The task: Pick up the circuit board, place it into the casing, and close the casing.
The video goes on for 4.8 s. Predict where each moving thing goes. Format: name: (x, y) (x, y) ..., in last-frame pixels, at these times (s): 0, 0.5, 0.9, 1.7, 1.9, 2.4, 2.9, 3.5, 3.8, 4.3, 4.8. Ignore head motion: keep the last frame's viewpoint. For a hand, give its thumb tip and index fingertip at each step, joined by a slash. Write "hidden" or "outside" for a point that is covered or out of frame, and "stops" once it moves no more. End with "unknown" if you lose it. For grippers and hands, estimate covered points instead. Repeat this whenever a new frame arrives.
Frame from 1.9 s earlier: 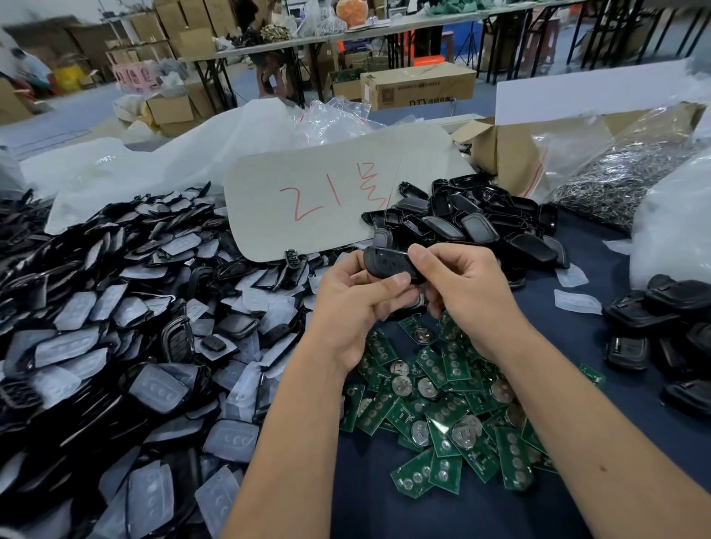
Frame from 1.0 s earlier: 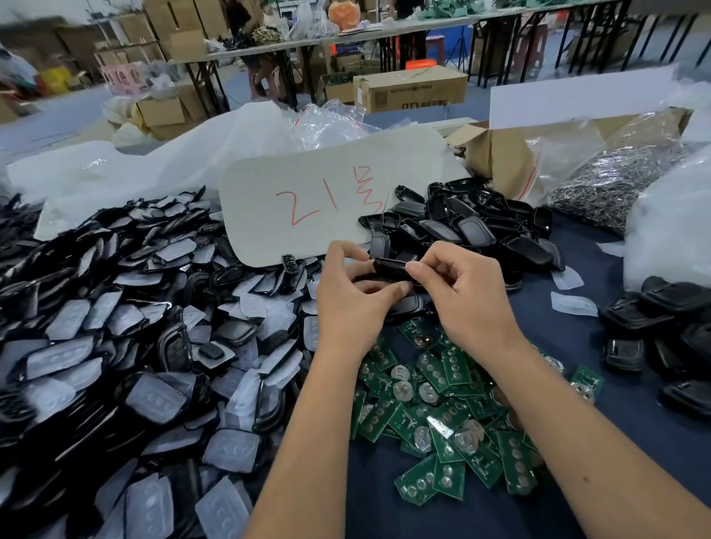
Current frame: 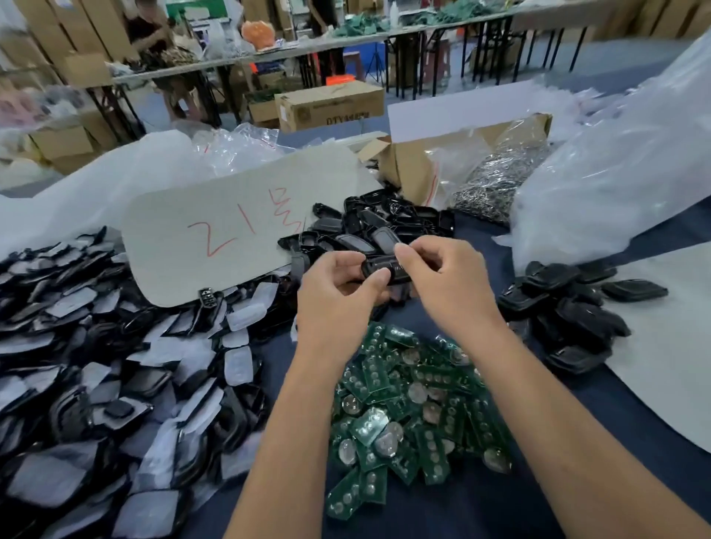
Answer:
black key fob: (386, 268) (550, 265) stops
black key fob casing: hidden hidden hidden (331, 286) (319, 305) (313, 304) (308, 312) (309, 313) (310, 303) (243, 286) (45, 330)
green circuit board: hidden hidden hidden hidden (371, 321) (322, 279) (313, 306) (316, 312) (319, 302) (206, 315) (55, 333)
left hand: (384, 271)/(365, 261) (555, 268)/(540, 251) (438, 284)/(452, 263) (324, 278)/(328, 280) (316, 299)/(321, 294) (297, 315)/(310, 304) (297, 315)/(302, 308) (307, 314)/(305, 310) (309, 314)/(300, 307) (247, 286)/(243, 289) (34, 319)/(57, 310)
right hand: (399, 245)/(404, 275) (583, 238)/(576, 244) (451, 250)/(441, 232) (366, 330)/(397, 322) (357, 317)/(373, 312) (327, 279)/(318, 271) (317, 296)/(330, 297) (315, 300)/(331, 305) (312, 296)/(338, 286) (251, 286)/(265, 291) (182, 381)/(162, 376)

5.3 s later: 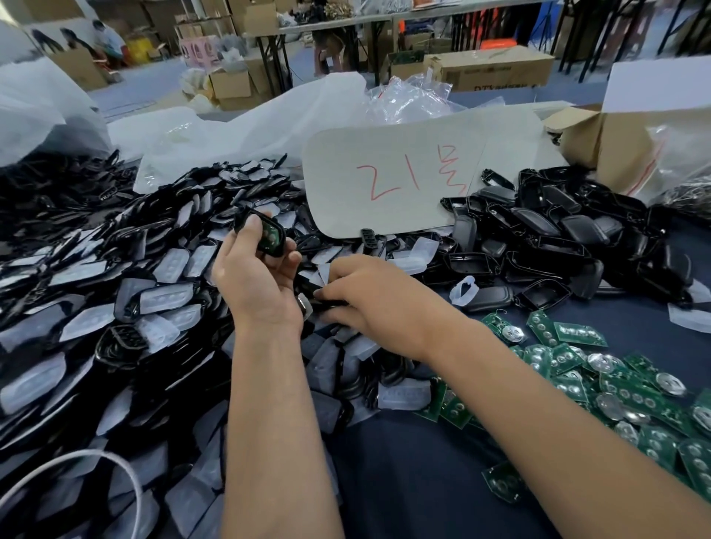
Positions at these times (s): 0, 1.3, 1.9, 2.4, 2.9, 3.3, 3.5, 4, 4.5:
black key fob casing: (262, 232) (225, 233) (180, 239) (228, 220) (505, 279) (515, 261) (514, 262) (525, 260) (520, 262)
green circuit board: (268, 236) (230, 235) (185, 242) (233, 225) hidden hidden hidden hidden hidden
black key fob cover with button pad: hidden hidden (260, 351) (324, 284) (522, 247) (521, 250) (518, 254) (527, 256) (522, 258)
left hand: (257, 221)/(269, 222) (221, 218)/(226, 226) (177, 224)/(187, 229) (224, 206)/(219, 207) (526, 295)/(509, 280) (508, 258)/(503, 248) (503, 265)/(508, 253) (512, 263)/(530, 266) (506, 264)/(516, 270)
right hand: (323, 308)/(325, 302) (328, 316)/(298, 290) (239, 392)/(246, 325) (327, 274)/(330, 286) (535, 246)/(535, 246) (530, 250)/(531, 244) (528, 256)/(532, 247) (536, 253)/(540, 215) (530, 249)/(531, 218)

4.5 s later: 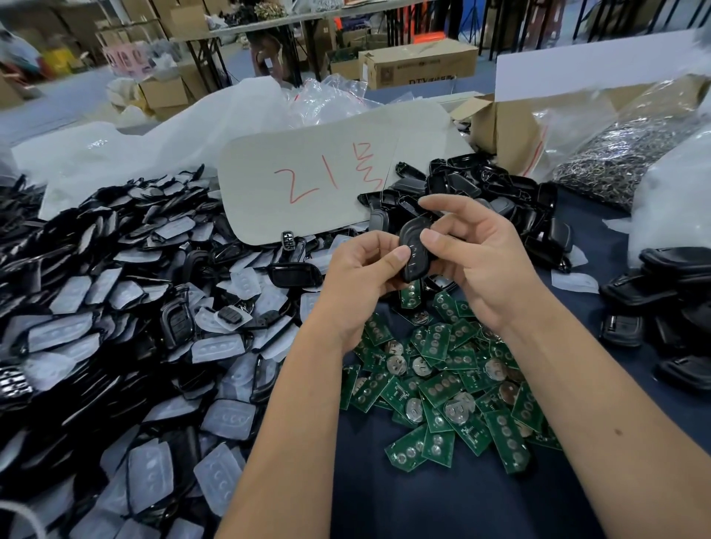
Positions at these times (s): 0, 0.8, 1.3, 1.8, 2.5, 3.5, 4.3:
black key fob casing: (414, 249) (389, 253) (396, 278) (377, 249) (374, 256) (405, 262) (407, 260)
green circuit board: hidden hidden (400, 279) (383, 256) (379, 263) hidden hidden
black key fob cover with button pad: (416, 246) (414, 223) (450, 214) (433, 230) (412, 250) (411, 254) (410, 257)
left hand: (404, 252)/(410, 258) (410, 246)/(407, 245) (420, 281)/(404, 261) (376, 229)/(369, 236) (375, 242)/(372, 234) (403, 253)/(407, 251) (404, 278)/(404, 256)
right hand: (421, 236)/(419, 208) (412, 229)/(413, 216) (471, 204)/(453, 195) (452, 216)/(428, 208) (426, 236)/(404, 229) (412, 240)/(411, 240) (409, 265)/(409, 243)

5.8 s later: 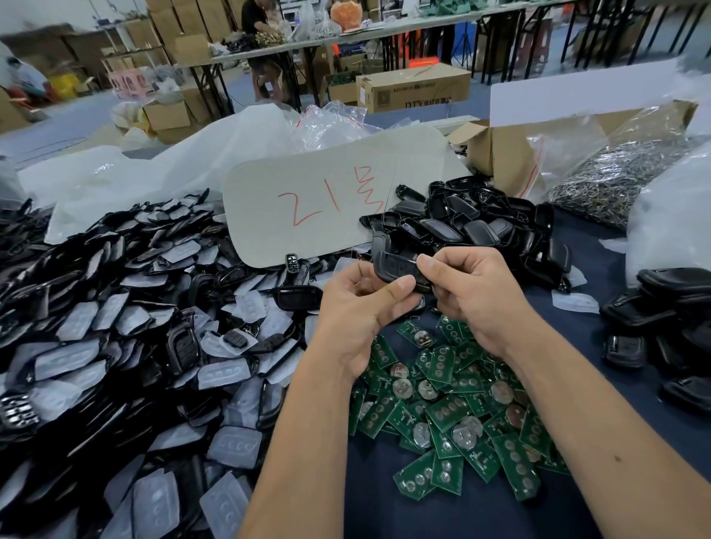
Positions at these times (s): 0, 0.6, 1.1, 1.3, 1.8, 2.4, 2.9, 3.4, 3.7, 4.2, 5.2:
black key fob casing: (403, 272) (549, 269) (636, 284) (673, 290) stops
black key fob cover with button pad: (403, 269) (549, 267) (636, 281) (672, 287) stops
black key fob casing: hidden hidden hidden hidden hidden (399, 267) (359, 286) (386, 289) (389, 293) (390, 289) (388, 285)
green circuit board: hidden hidden hidden hidden hidden hidden hidden (396, 277) (389, 290) (392, 286) (384, 286)
left hand: (412, 285)/(394, 271) (573, 274)/(531, 276) (636, 281)/(620, 299) (552, 284)/(552, 289) (488, 287)/(493, 289) (400, 281)/(408, 262) (360, 295)/(366, 276) (368, 289)/(379, 279) (365, 289)/(381, 282) (368, 285)/(378, 280) (384, 296)/(376, 284)
right hand: (419, 258)/(431, 288) (585, 248)/(587, 275) (662, 243)/(659, 234) (555, 262)/(543, 255) (547, 285)/(530, 258) (461, 271)/(461, 273) (410, 328)/(431, 325) (407, 271)/(391, 267) (398, 283)/(401, 281) (403, 276)/(413, 281) (392, 280)/(420, 276)

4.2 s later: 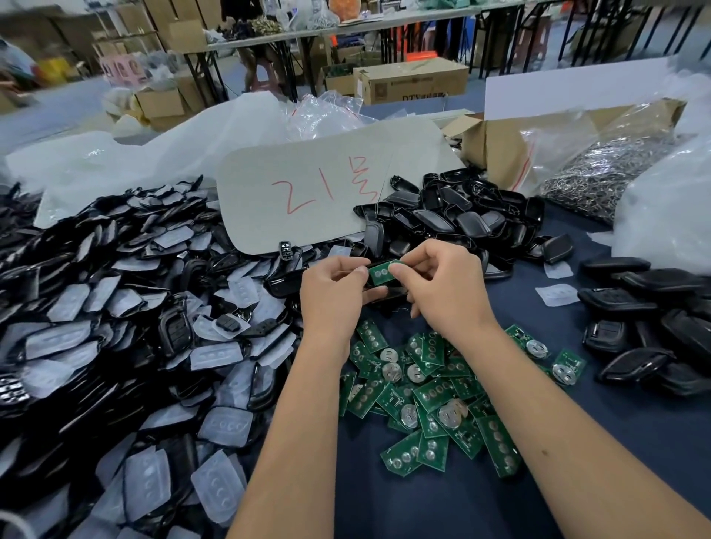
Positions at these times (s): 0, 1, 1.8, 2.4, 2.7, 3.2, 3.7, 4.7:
black key fob casing: (381, 277) (380, 272) (351, 244) (127, 262) (299, 237) (405, 292) (428, 276) (422, 261)
green circuit board: (383, 273) (375, 273) (351, 244) (139, 263) (297, 236) hidden hidden hidden
black key fob cover with button pad: hidden hidden hidden (234, 331) (364, 265) (414, 289) (435, 265) (425, 253)
left hand: (360, 272)/(370, 267) (375, 283)/(368, 271) (351, 247)/(351, 252) (125, 256)/(132, 246) (293, 242)/(266, 211) (384, 269)/(404, 274) (414, 279)/(416, 283) (416, 266)/(419, 273)
right hand: (395, 263)/(404, 268) (384, 267)/(411, 264) (362, 250)/(368, 248) (230, 336)/(232, 334) (371, 262)/(361, 250) (422, 284)/(407, 273) (424, 262)/(427, 241) (437, 255)/(425, 240)

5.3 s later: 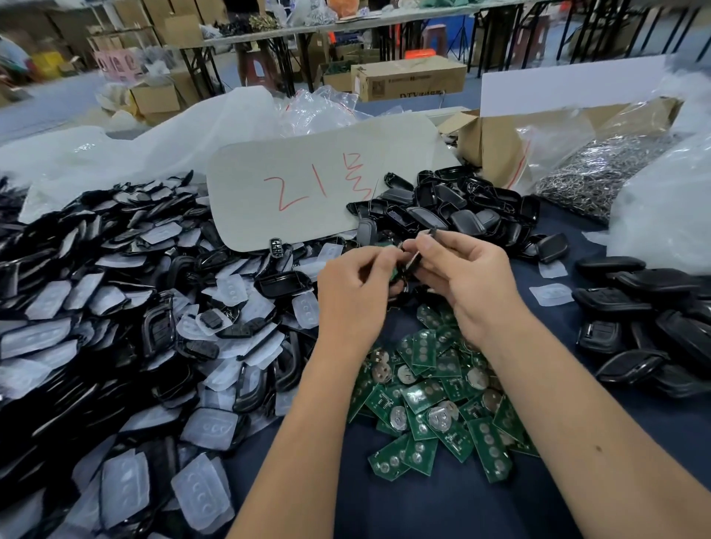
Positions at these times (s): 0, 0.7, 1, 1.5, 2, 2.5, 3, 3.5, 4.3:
black key fob casing: (397, 273) (381, 266) (382, 265) (401, 276) (408, 270) (408, 277) (394, 257) (387, 267) (473, 268)
green circuit board: (396, 273) (381, 265) (382, 264) hidden hidden hidden hidden hidden hidden
black key fob cover with button pad: (417, 257) (413, 259) (413, 260) (409, 262) (410, 263) (411, 272) (394, 254) (387, 264) (474, 264)
left hand: (391, 250)/(407, 253) (381, 271)/(366, 249) (380, 270)/(366, 252) (402, 268)/(409, 257) (408, 278)/(411, 259) (399, 294)/(406, 275) (403, 283)/(380, 253) (408, 287)/(395, 265) (506, 277)/(455, 260)
right hand: (418, 243)/(416, 241) (423, 251)/(406, 248) (421, 251)/(406, 249) (403, 249)/(411, 244) (415, 241)/(416, 244) (405, 276)/(405, 266) (404, 254)/(401, 240) (406, 253)/(415, 280) (487, 250)/(502, 279)

